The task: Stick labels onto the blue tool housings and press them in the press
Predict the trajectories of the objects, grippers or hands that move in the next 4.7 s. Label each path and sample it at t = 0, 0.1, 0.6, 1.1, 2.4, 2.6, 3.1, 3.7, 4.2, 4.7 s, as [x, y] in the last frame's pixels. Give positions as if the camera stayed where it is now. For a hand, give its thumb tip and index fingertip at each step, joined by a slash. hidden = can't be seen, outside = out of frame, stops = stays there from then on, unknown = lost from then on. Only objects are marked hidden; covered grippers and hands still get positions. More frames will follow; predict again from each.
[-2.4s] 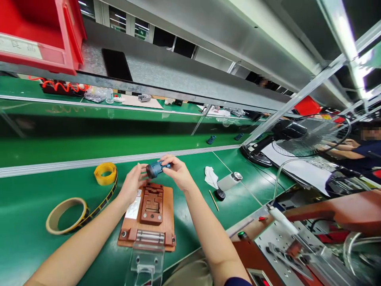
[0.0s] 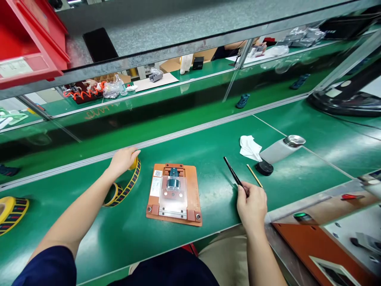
black tweezers: [234, 175] [235, 174] [234, 161] [155, 151] [194, 163] [192, 161] [192, 162] [192, 162] [192, 161] [217, 165]
small black and red label: hidden hidden [129, 162] [131, 168] [172, 183] stops
left hand: [142, 153]/[140, 155] [143, 151]/[137, 156] [129, 164]/[127, 156] [129, 170]/[127, 168] [162, 202]/[165, 193] [171, 225]/[177, 209] [171, 221]/[177, 209] [171, 220]/[176, 205] [174, 216]/[178, 189] [171, 203]/[169, 183]
right hand: [240, 186]/[239, 185] [241, 186]/[241, 186] [226, 172]/[222, 167] [147, 156]/[150, 152] [182, 170]/[185, 169] [181, 170]/[184, 169] [180, 169]/[184, 169] [180, 170]/[183, 170] [179, 171]/[181, 170] [215, 174]/[215, 170]

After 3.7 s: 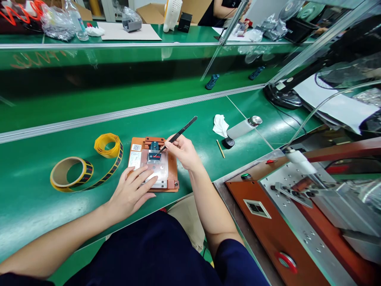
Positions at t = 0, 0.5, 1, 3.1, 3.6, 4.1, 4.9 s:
blue tool housing: [154, 152] [154, 152] [154, 152] [158, 136] [157, 156] [162, 154] [151, 157]
clear hinged jig lid: [155, 168] [155, 168] [153, 165] hidden [150, 208] stops
black tweezers: [180, 133] [180, 132] [198, 138] hidden [200, 157] stops
left hand: [152, 190]/[158, 177] [155, 186]/[160, 162] [153, 175]/[153, 156] [155, 145]/[153, 132] [156, 143]/[160, 138] [160, 141]/[162, 135] [154, 139]/[152, 149]
right hand: [165, 142]/[167, 142] [163, 143]/[165, 143] [194, 147]/[194, 143] unknown

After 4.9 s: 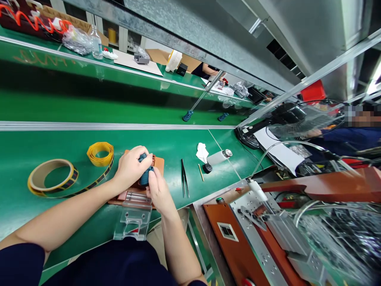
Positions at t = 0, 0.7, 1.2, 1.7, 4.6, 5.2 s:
blue tool housing: [145, 169] [171, 168] [188, 191] [294, 259] hidden hidden
black tweezers: [185, 178] [185, 178] [185, 178] hidden [184, 172] [187, 165]
left hand: [151, 154]/[147, 162] [172, 176]/[168, 157] [188, 190]/[182, 174] [288, 259]/[265, 225] unknown
right hand: [146, 171]/[142, 172] [164, 181]/[173, 164] [171, 198]/[184, 181] outside [186, 179]/[184, 175] [187, 172]/[187, 168]

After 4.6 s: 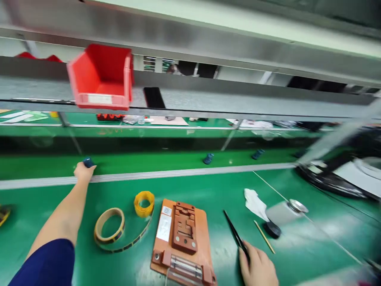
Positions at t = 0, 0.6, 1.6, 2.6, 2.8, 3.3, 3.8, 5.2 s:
blue tool housing: hidden hidden [219, 168] [186, 218] stops
clear hinged jig lid: outside outside outside outside outside [189, 239] [185, 243] [185, 243]
black tweezers: [236, 234] [238, 224] [237, 226] [238, 232] [238, 232] [235, 226] [235, 227] [179, 198]
yellow label roll with coiled backing strip: [126, 226] [126, 226] [126, 226] [126, 226] [126, 226] [126, 226] [135, 219] [132, 235]
right hand: [241, 247]/[237, 241] [240, 236]/[239, 229] [240, 240]/[239, 231] [182, 234]/[183, 203] [180, 243]/[180, 207] [236, 234]/[239, 226] [238, 239]/[239, 233] [165, 203]/[169, 199]

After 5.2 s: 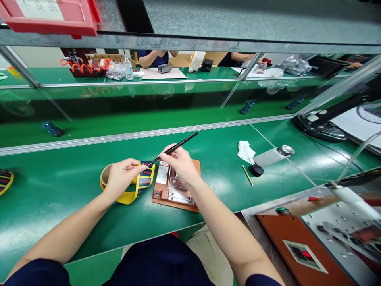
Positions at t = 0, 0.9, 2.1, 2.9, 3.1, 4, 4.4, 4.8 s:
blue tool housing: [182, 169] [182, 169] [182, 169] [182, 169] [182, 169] [182, 169] [182, 168] [199, 171]
clear hinged jig lid: [180, 188] [180, 188] [180, 188] [185, 205] [177, 225] [177, 224] [183, 223] [185, 223]
black tweezers: [174, 148] [210, 154] [209, 155] [221, 169] [222, 173] [230, 178] stops
small black and red label: [146, 165] [184, 172] [184, 172] [183, 173] [183, 173] [182, 171] [182, 172] [199, 177]
left hand: [147, 166]/[142, 167] [164, 170]/[162, 164] [182, 203]/[187, 182] [181, 209]/[189, 209] [172, 239]/[182, 241] [172, 238]/[180, 240] [175, 236]/[186, 233] [201, 160]/[197, 151]
right hand: [160, 155]/[164, 152] [194, 160]/[196, 161] [194, 161]/[196, 162] [221, 177]/[219, 173] [221, 180]/[223, 174] [186, 177]/[178, 174] [176, 178]/[186, 171] [194, 186]/[202, 171]

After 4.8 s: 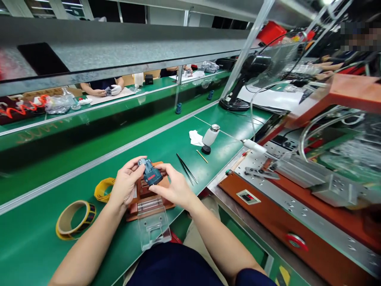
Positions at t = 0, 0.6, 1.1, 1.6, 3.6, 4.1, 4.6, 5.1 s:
blue tool housing: [150, 172] [158, 173] [148, 177] [150, 172] [175, 170] [177, 172] [184, 168] [192, 169]
small black and red label: [152, 176] [162, 175] [159, 174] [156, 174] [178, 175] [180, 176] [188, 172] [195, 173]
left hand: [145, 162]/[146, 156] [155, 162]/[153, 157] [149, 161]/[147, 168] [147, 159]/[146, 163] unknown
right hand: [149, 187]/[154, 170] [163, 165]/[158, 177] [154, 174]/[150, 183] [150, 187]/[151, 166] [166, 184]/[179, 167] [167, 187]/[182, 168] [180, 180]/[189, 166] [187, 180]/[196, 167]

